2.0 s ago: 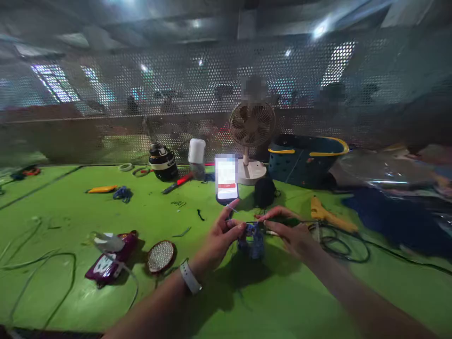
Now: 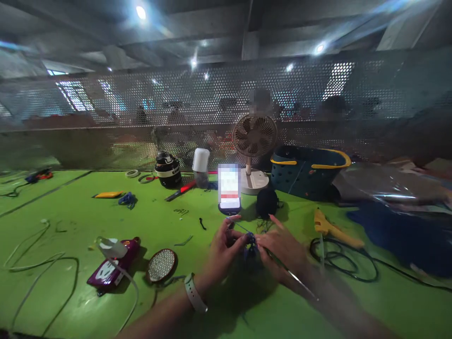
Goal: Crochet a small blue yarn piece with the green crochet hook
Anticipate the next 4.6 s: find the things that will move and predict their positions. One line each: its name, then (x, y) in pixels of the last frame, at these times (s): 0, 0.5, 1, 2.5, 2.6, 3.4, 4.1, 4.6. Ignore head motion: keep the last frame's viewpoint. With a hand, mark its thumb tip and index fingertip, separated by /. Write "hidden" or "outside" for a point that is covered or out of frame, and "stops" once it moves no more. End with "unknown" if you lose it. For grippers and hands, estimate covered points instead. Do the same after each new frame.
blue crocheted yarn piece: (251, 248) (252, 249) (249, 251) (251, 252) (250, 252) (244, 258) stops
green crochet hook: (278, 264) hidden hidden (280, 238) (280, 236) (277, 233) (280, 235) (281, 234)
left hand: (252, 236)/(241, 217) (249, 239)/(232, 209) (244, 241)/(236, 210) (251, 242)/(238, 209) (250, 243)/(240, 208) (245, 246)/(247, 217) (243, 248)/(254, 226) (243, 248)/(255, 227)
right hand: (261, 248)/(252, 247) (265, 253)/(252, 245) (268, 253)/(256, 249) (261, 233)/(260, 235) (264, 231)/(262, 233) (270, 229)/(269, 231) (269, 232)/(269, 234) (270, 233)/(269, 237)

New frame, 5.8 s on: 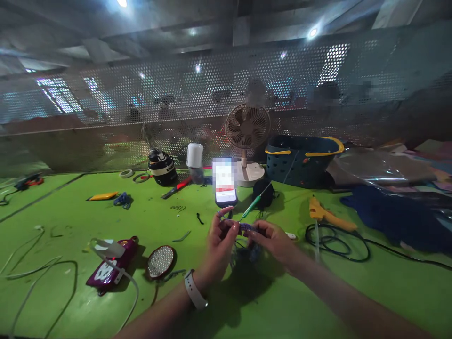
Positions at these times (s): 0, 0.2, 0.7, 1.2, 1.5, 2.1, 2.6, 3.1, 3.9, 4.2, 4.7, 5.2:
blue crocheted yarn piece: (248, 235) (252, 236) (257, 233) (250, 216) (234, 207) (241, 216) (251, 253) (253, 250) (252, 244) (252, 247) (257, 252) (252, 245)
green crochet hook: (252, 206) (253, 206) (254, 205) (224, 192) (202, 182) (217, 187) (274, 231) (278, 233) (282, 229) (281, 237) (284, 251) (284, 244)
left hand: (240, 223)/(231, 210) (241, 224)/(232, 210) (240, 225)/(231, 210) (221, 209)/(211, 198) (202, 203)/(193, 194) (209, 205)/(202, 195) (250, 236)/(244, 215) (251, 242)/(239, 211) (243, 235)/(237, 210) (247, 237)/(231, 204) (248, 243)/(243, 211) (245, 238)/(238, 206)
right hand: (247, 232)/(249, 237) (252, 228)/(250, 235) (263, 212)/(253, 226) (260, 224)/(255, 219) (267, 219)/(262, 213) (271, 221)/(265, 219) (252, 235)/(247, 230) (254, 233)/(251, 230) (260, 227)/(258, 222) (256, 231)/(252, 229) (262, 244)/(254, 236) (258, 238)/(256, 232)

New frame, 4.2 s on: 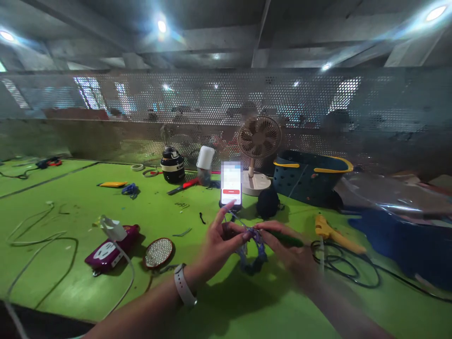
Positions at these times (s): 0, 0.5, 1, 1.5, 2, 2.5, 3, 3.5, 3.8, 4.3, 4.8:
blue crocheted yarn piece: (255, 247) (260, 251) (256, 244) (254, 246) (253, 249) (254, 258) (245, 259) (247, 256) (249, 256) (247, 254) (259, 256)
green crochet hook: (286, 240) (289, 250) (289, 245) (286, 242) (284, 241) (283, 255) (292, 241) (267, 248) (265, 250) (291, 242) (286, 245)
left hand: (252, 235)/(237, 203) (252, 241)/(248, 212) (250, 235)/(245, 207) (250, 236)/(245, 203) (251, 235)/(225, 195) (252, 245)/(243, 209) (246, 243)/(247, 203) (249, 234)/(235, 194) (251, 244)/(240, 202) (243, 238)/(243, 203) (251, 241)/(242, 200)
right hand: (261, 232)/(257, 229) (267, 242)/(259, 233) (263, 237)/(262, 229) (260, 234)/(257, 227) (259, 238)/(255, 234) (264, 249)/(257, 241) (268, 236)/(263, 234) (258, 246)/(245, 241) (264, 255)/(247, 249) (265, 240)/(260, 239) (260, 241)/(255, 236)

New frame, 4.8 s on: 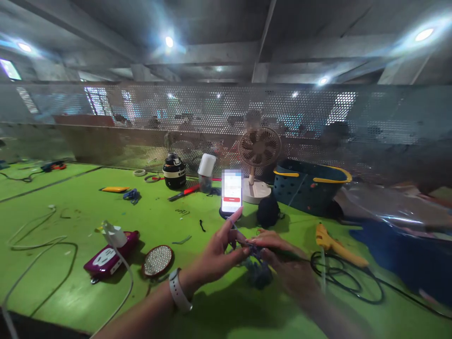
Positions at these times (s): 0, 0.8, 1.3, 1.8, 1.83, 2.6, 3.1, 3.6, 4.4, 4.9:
blue crocheted yarn piece: (258, 266) (255, 269) (247, 262) (245, 262) (245, 263) (242, 257) (243, 257) (243, 258) (244, 258) (250, 260)
green crochet hook: (285, 255) (285, 258) (273, 265) (267, 254) (267, 253) (291, 249) (296, 245) (297, 243) (294, 239) (278, 251)
left hand: (251, 250)/(242, 209) (255, 248)/(238, 214) (252, 242)/(229, 209) (251, 242)/(233, 212) (251, 242)/(235, 212) (245, 237)/(236, 207) (246, 239)/(238, 208) (246, 238)/(238, 208) (247, 240)/(238, 207) (253, 241)/(238, 212)
right hand: (260, 250)/(255, 245) (259, 250)/(254, 245) (258, 251)/(249, 242) (258, 255)/(247, 244) (259, 255)/(248, 244) (268, 245)/(265, 244) (273, 241)/(270, 243) (274, 238)/(272, 241) (277, 235)/(276, 234) (260, 243)/(259, 239)

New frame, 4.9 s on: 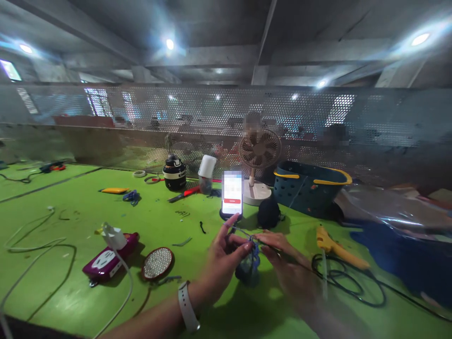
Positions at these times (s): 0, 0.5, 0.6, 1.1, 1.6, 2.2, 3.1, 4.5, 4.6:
blue crocheted yarn piece: (251, 263) (253, 266) (253, 268) (235, 267) (236, 268) (233, 269) (257, 268) (248, 263) (248, 266)
green crochet hook: (279, 253) (275, 261) (275, 262) (294, 252) (293, 250) (296, 250) (278, 262) (293, 261) (294, 259)
left hand: (254, 243)/(238, 213) (257, 249)/(236, 215) (257, 251)/(241, 217) (245, 249)/(250, 222) (244, 252)/(252, 223) (242, 252)/(251, 223) (259, 255)/(251, 223) (252, 247)/(250, 218) (251, 245)/(247, 215)
right hand: (262, 245)/(260, 241) (259, 253)/(254, 244) (263, 255)/(257, 246) (277, 252)/(273, 249) (278, 249)/(275, 246) (278, 251)/(275, 250) (266, 256)/(259, 248) (267, 248)/(258, 244) unknown

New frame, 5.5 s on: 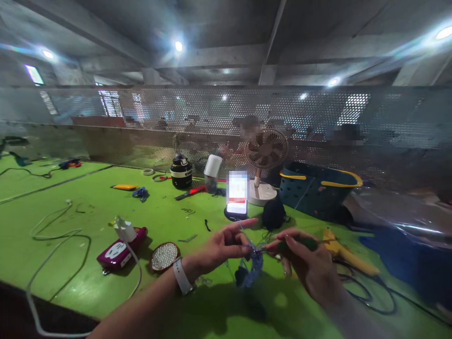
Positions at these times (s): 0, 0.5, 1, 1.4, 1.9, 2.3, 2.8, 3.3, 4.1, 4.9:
blue crocheted yarn piece: (252, 266) (262, 255) (257, 265) (256, 264) (259, 268) (251, 263) (247, 261) (246, 262) (245, 265) (261, 263)
green crochet hook: (302, 244) (298, 246) (286, 264) (288, 255) (282, 259) (290, 255) (300, 254) (309, 252) (310, 248) (293, 255)
left hand: (251, 252)/(257, 221) (256, 250)/(252, 216) (258, 241)/(248, 214) (259, 242)/(247, 213) (259, 249)/(252, 219) (256, 243)/(249, 216) (252, 240)/(251, 218) (253, 243)/(253, 219) (256, 247)/(256, 222) (261, 248)/(251, 219)
right hand: (283, 240)/(274, 242) (275, 242)/(267, 234) (265, 252)/(257, 245) (267, 244)/(261, 241) (269, 258)/(258, 250) (273, 253)/(266, 242) (279, 250)/(274, 246) (283, 246)/(278, 246) (289, 241)/(287, 241) (272, 243)/(269, 239)

